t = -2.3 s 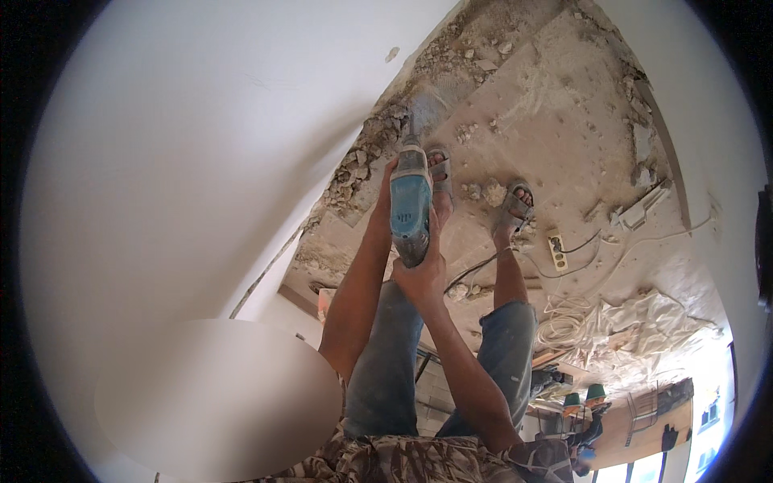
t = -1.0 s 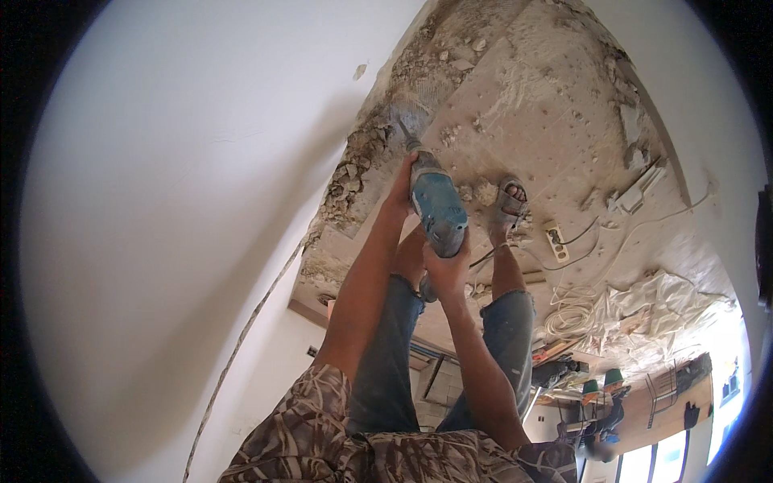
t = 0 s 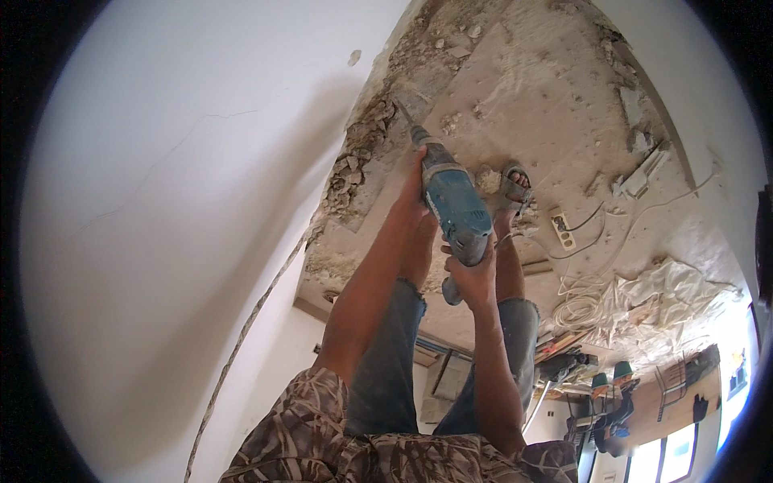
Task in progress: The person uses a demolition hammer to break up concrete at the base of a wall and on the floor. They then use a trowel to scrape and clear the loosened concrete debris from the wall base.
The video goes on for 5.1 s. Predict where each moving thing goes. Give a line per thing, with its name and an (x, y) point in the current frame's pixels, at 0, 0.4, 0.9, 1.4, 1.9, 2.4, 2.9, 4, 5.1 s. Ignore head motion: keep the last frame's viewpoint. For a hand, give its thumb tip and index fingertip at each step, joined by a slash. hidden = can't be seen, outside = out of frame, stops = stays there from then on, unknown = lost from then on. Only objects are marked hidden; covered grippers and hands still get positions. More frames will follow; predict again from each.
teal demolition hammer: (452, 199) (440, 177) (441, 165) (455, 156) (451, 181) (448, 165) (448, 171) (463, 174) (468, 138)
left hand: (421, 142)/(448, 155) (413, 123)/(442, 137) (417, 113)/(441, 130) (429, 103)/(449, 120) (418, 123)/(446, 137) (423, 113)/(451, 130) (425, 116)/(447, 132) (423, 123)/(446, 131) (436, 92)/(465, 102)
right hand: (450, 252)/(467, 222) (435, 222)/(463, 191) (431, 206)/(456, 184) (447, 185)/(458, 171) (449, 230)/(472, 199) (442, 213)/(471, 185) (438, 217)/(459, 191) (470, 220)/(485, 185) (475, 187)/(506, 143)

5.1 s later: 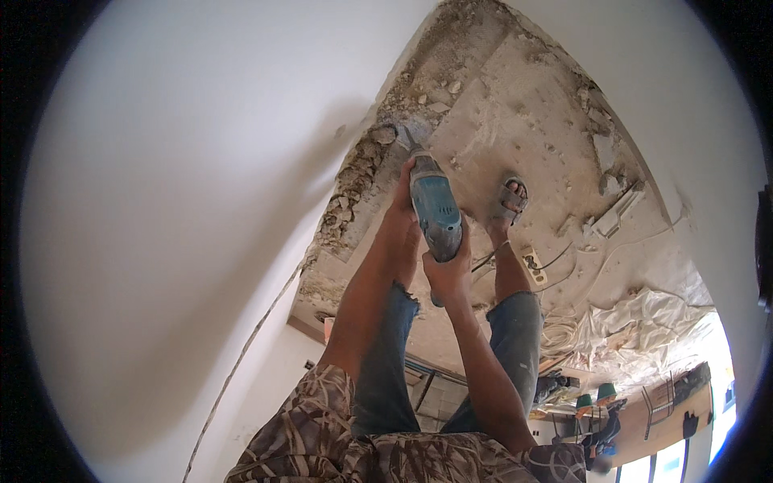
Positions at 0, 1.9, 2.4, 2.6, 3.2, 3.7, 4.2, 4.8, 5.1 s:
teal demolition hammer: (434, 203) (433, 219) (427, 208) (418, 201) (426, 197) (449, 190) (449, 206) (446, 195) (434, 182)
left hand: (411, 156)/(437, 164) (411, 174)/(436, 179) (412, 158)/(436, 170) (407, 153)/(433, 166) (412, 145)/(436, 163) (429, 139)/(445, 154) (419, 153)/(442, 163) (427, 142)/(448, 155) (418, 132)/(442, 144)
right hand: (432, 250)/(462, 212) (431, 271)/(459, 236) (417, 253)/(454, 221) (404, 248)/(442, 217) (408, 235)/(447, 212) (446, 225)/(459, 213) (451, 252)/(467, 225) (438, 239)/(473, 212) (425, 226)/(461, 194)

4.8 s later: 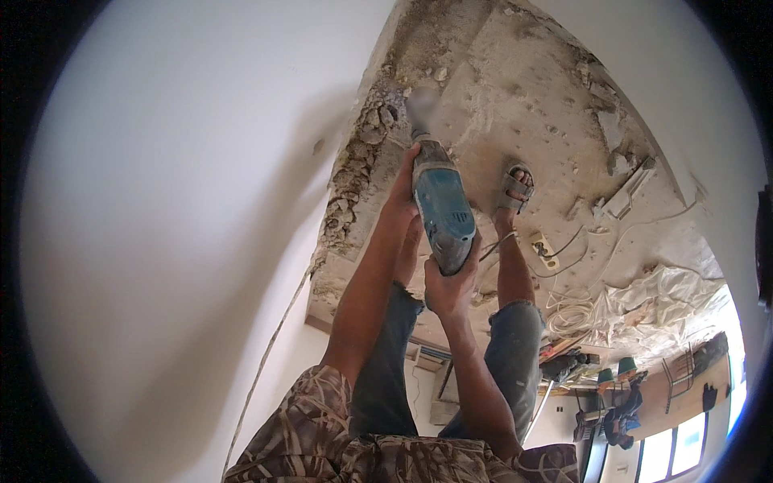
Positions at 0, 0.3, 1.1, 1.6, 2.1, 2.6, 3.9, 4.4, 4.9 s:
teal demolition hammer: (441, 202) (426, 190) (456, 176) (492, 208) (467, 184) (459, 151) (480, 166) (493, 158) (494, 155)
left hand: (414, 143)/(440, 153) (404, 134)/(432, 143) (428, 118)/(447, 138) (474, 140)/(481, 156) (441, 119)/(464, 138) (429, 94)/(459, 115) (446, 103)/(469, 117) (463, 107)/(447, 129) (460, 95)/(479, 111)
right hand: (434, 254)/(469, 220) (418, 245)/(454, 204) (449, 216)/(475, 196) (481, 271)/(510, 240) (464, 234)/(499, 206) (450, 188)/(491, 163) (475, 223)/(515, 194) (499, 213)/(521, 186) (490, 218)/(519, 190)

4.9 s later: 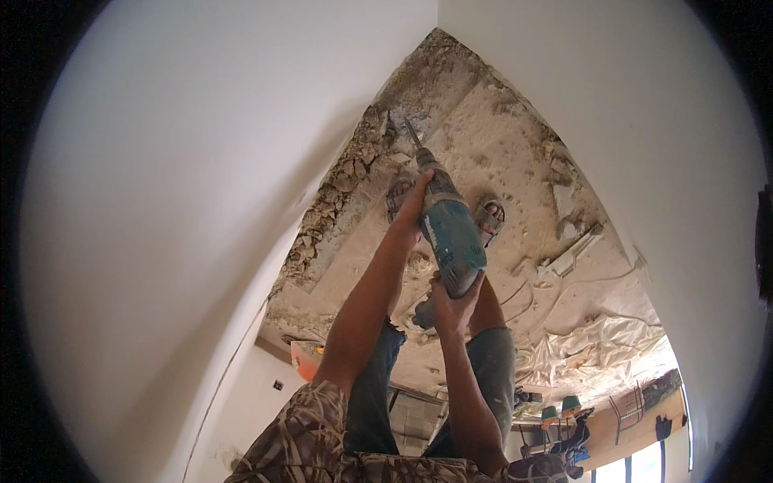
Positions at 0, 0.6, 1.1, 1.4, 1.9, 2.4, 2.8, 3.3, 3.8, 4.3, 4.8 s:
teal demolition hammer: (451, 228) (435, 214) (446, 190) (445, 217) (457, 227) (449, 197) (457, 188) (447, 224) (477, 199) (476, 180) (488, 182)
left hand: (431, 170)/(445, 184) (417, 154)/(437, 168) (424, 136)/(440, 152) (420, 159)/(434, 172) (436, 164)/(446, 176) (432, 133)/(448, 149) (440, 131)/(446, 147) (431, 161)/(437, 170) (461, 134)/(471, 147) (461, 120)/(468, 133) (463, 126)/(462, 138)
right hand: (439, 283)/(468, 260) (422, 262)/(460, 240) (445, 234)/(473, 214) (446, 272)/(469, 243) (443, 281)/(471, 257) (436, 241)/(474, 222) (448, 236)/(477, 221) (437, 281)/(464, 256) (459, 249)/(493, 233) (466, 227)/(497, 210) (482, 235)/(512, 206)

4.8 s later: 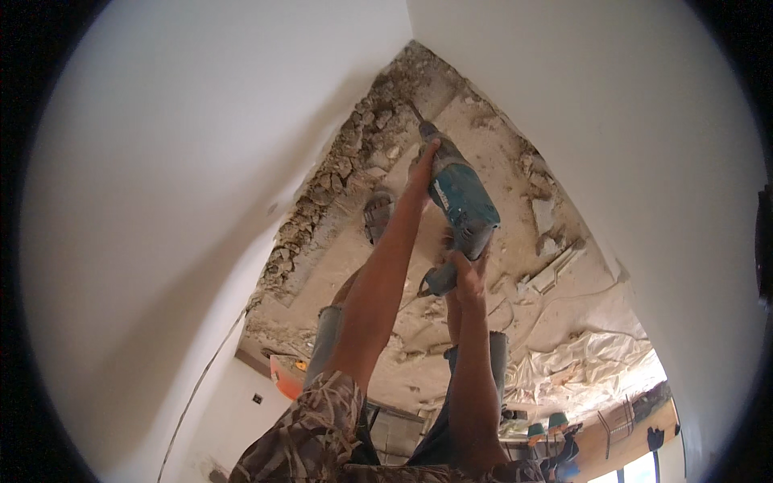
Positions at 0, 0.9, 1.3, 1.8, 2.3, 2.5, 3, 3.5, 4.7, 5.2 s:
teal demolition hammer: (460, 196) (440, 212) (462, 188) (457, 166) (448, 205) (460, 200) (475, 150) (471, 191) (454, 181) (443, 181)
left hand: (436, 139)/(438, 152) (421, 142)/(442, 157) (447, 121)/(455, 139) (438, 109)/(448, 124) (430, 134)/(443, 146) (446, 129)/(456, 143) (452, 89)/(461, 104) (446, 116)/(458, 135) (430, 113)/(453, 128) (421, 119)/(446, 127)
right hand: (451, 249)/(485, 220) (421, 271)/(461, 241) (440, 234)/(474, 224) (439, 216)/(469, 199) (429, 267)/(464, 237) (439, 256)/(471, 233) (461, 198)/(488, 181) (454, 258)/(490, 230) (438, 244)/(478, 203) (426, 241)/(469, 198)

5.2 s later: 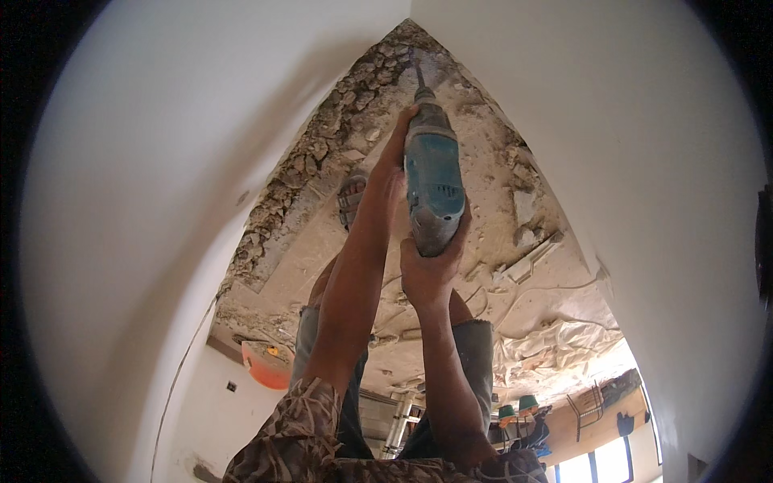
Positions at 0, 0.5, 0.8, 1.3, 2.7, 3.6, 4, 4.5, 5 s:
teal demolition hammer: (432, 173) (422, 161) (441, 181) (460, 147) (487, 321) (496, 378) (488, 461) (508, 425) (521, 341)
left hand: (412, 104)/(436, 114) (409, 98)/(433, 107) (416, 108)/(444, 116) (427, 77)/(458, 92) (439, 282)/(457, 261) (368, 347)/(364, 333) (263, 364)/(259, 358) (327, 391)/(320, 383) (373, 411)/(362, 394)
right hand: (414, 237)/(461, 194) (413, 220)/(453, 176) (428, 253)/(472, 202) (446, 210)/(497, 167) (519, 320)/(483, 327) (496, 402)/(504, 378) (479, 476)/(504, 457) (496, 437)/(518, 432) (511, 345)/(524, 348)

